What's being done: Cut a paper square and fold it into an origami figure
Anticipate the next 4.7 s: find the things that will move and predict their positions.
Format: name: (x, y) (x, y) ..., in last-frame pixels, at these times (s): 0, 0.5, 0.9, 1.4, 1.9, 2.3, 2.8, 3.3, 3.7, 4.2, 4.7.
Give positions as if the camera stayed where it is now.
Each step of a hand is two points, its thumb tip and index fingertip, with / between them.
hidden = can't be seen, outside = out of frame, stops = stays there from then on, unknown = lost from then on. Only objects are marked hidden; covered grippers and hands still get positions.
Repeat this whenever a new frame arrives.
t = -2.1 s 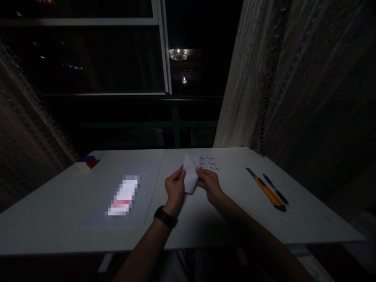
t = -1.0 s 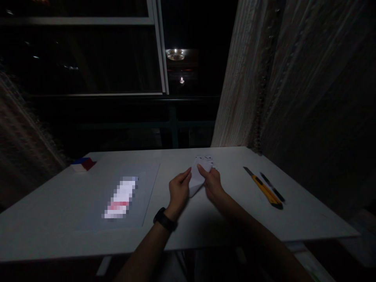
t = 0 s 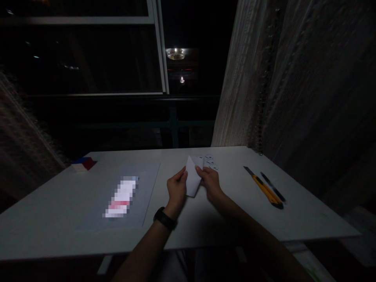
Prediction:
right hand: (197, 167)/(196, 171) (197, 167)/(197, 172) (193, 171)/(193, 174) (192, 171)/(193, 176) (193, 171)/(194, 176) (194, 170)/(193, 175) (194, 170)/(192, 175) (193, 171)/(192, 176) (194, 172)/(194, 175) (192, 173)/(193, 178) (195, 170)/(195, 175)

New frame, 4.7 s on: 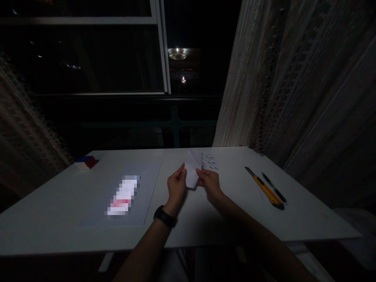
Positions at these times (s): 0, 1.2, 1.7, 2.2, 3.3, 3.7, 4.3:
right hand: (196, 170)/(197, 174) (190, 176)/(193, 181) (189, 176)/(193, 182) (187, 179)/(191, 185) (185, 181)/(189, 188) (185, 183)/(189, 184) (197, 169)/(201, 174)

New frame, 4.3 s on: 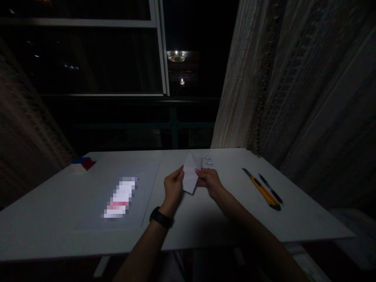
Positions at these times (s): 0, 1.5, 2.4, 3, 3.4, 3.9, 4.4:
right hand: (195, 171)/(199, 176) (193, 172)/(196, 177) (187, 178)/(188, 179) (190, 175)/(190, 179) (190, 174)/(191, 178) (191, 174)/(196, 180) (192, 173)/(199, 178)

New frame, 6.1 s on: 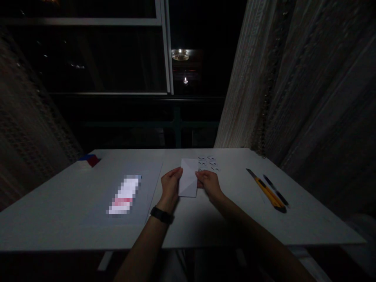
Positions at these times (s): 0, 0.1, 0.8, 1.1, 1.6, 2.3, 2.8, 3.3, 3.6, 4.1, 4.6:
white folded paper: (189, 178) (192, 180) (195, 200) (194, 205) (196, 205) (195, 195) (207, 195) (203, 191) (199, 196) (196, 191) (193, 180)
left hand: (183, 169)/(182, 167) (183, 166)/(179, 162) (189, 188)/(188, 190) (193, 195)/(192, 195) (195, 195)/(193, 198) (190, 185)/(190, 189) (189, 190)/(191, 194) (192, 181)/(193, 183) (194, 186)/(193, 189) (191, 181)/(189, 185) (185, 174)/(186, 176)
right hand: (195, 172)/(197, 177) (197, 171)/(199, 176) (202, 190)/(201, 192) (199, 195)/(197, 196) (202, 194)/(201, 196) (197, 181)/(200, 183) (210, 179)/(213, 180) (206, 178)/(209, 178) (200, 184)/(201, 184) (206, 180)/(207, 180) (205, 171)/(202, 167)

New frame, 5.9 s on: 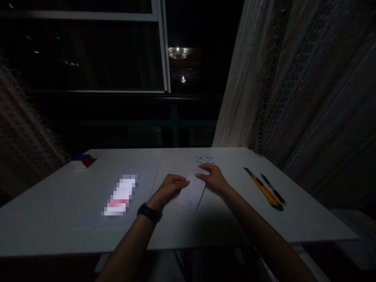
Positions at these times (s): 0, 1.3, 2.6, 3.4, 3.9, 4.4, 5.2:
white folded paper: (193, 190) (188, 174) (189, 184) (190, 186) (192, 187) (194, 188) (197, 192)
left hand: (190, 182)/(190, 184) (181, 172)/(181, 169) (187, 176)/(184, 171) (189, 178)/(185, 172) (189, 178)/(186, 173) (190, 180)/(187, 174) (190, 187)/(190, 179)
right hand: (196, 175)/(198, 167) (196, 174)/(193, 170) (193, 174)/(193, 172) (192, 176)/(193, 178) (193, 176)/(194, 178) (194, 177)/(195, 178) (195, 181)/(196, 181)

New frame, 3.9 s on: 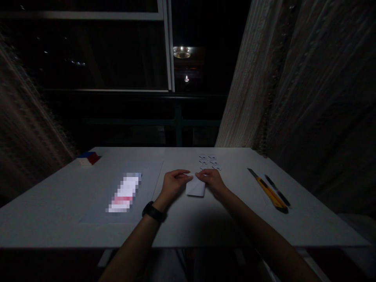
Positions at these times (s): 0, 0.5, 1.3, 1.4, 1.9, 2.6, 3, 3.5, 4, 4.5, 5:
white folded paper: (196, 186) (197, 187) (200, 192) (200, 193) (200, 192) (197, 188) (196, 189) (195, 185) (194, 183) stops
left hand: (193, 178)/(190, 173) (194, 179)/(191, 173) (194, 186)/(193, 179) (194, 186)/(194, 180) (194, 183)/(195, 180) (194, 179)/(192, 174) (193, 178)/(192, 176) (190, 176)/(189, 174) (189, 175)/(188, 173) stops

